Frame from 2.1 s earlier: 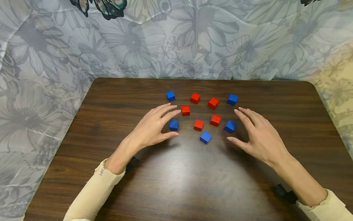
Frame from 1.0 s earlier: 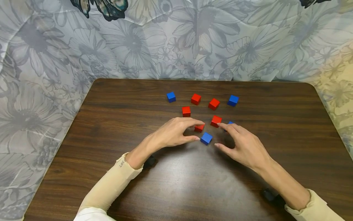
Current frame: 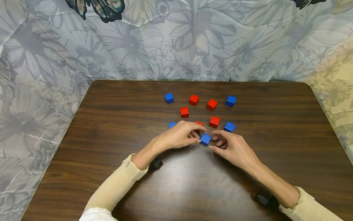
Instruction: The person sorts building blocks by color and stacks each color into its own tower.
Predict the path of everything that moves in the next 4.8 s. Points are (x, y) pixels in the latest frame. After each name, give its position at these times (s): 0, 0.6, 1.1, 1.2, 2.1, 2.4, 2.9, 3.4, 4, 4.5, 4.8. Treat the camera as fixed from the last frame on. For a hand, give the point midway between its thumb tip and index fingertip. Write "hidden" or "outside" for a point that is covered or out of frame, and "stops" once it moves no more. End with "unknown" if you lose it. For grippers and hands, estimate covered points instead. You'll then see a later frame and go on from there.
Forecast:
blue block: (205, 139) (206, 141) (206, 141) (206, 141) (203, 137) (197, 136) (185, 135) (173, 134) (164, 137) (162, 138) (161, 139)
left hand: (208, 137) (208, 139) (209, 142) (209, 142) (206, 138) (199, 136) (187, 135) (175, 133) (165, 137) (163, 137) (162, 138)
right hand: (216, 142) (214, 143) (214, 143) (214, 143) (212, 139) (206, 139) (194, 137) (181, 136) (172, 139) (169, 140) (168, 141)

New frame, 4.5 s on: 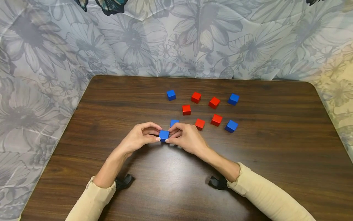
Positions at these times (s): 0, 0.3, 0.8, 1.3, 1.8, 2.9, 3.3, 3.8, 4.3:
right hand: (172, 138) (170, 139) (171, 140) (178, 136) (183, 129) (182, 125) stops

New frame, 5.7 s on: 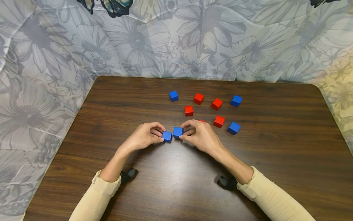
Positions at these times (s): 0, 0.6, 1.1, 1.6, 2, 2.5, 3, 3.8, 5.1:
right hand: (185, 134) (185, 134) (184, 135) (183, 138) (183, 138) (182, 137) (185, 130) (197, 122) (228, 120)

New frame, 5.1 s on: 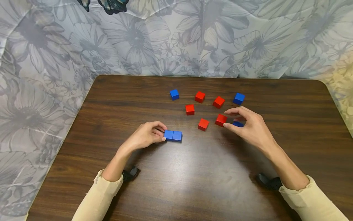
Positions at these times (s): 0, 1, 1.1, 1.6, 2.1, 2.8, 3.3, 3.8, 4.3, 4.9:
blue block: (238, 125) (238, 125) (238, 125) (237, 127) (237, 126) (238, 120) (236, 117) (230, 118) (222, 119) (211, 122)
right hand: (230, 120) (242, 123) (242, 124) (242, 127) (242, 127) (243, 121) (241, 118) (236, 119) (229, 121) (216, 123)

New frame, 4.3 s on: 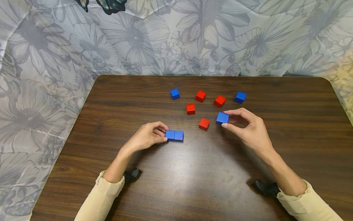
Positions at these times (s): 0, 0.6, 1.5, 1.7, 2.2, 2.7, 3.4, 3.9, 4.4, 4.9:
blue block: (222, 118) (211, 122) (193, 124) (190, 125) (184, 125) (177, 128) (171, 130) stops
right hand: (230, 120) (217, 123) (199, 125) (196, 126) (190, 127) (182, 129) (177, 132) (176, 134) stops

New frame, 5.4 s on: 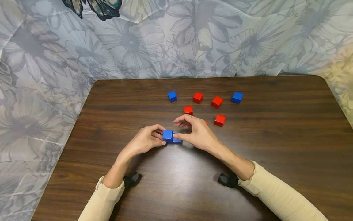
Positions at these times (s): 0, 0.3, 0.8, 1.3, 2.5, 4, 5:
right hand: (179, 130) (182, 126) (192, 117) (200, 111) (221, 102) (243, 92) (243, 96)

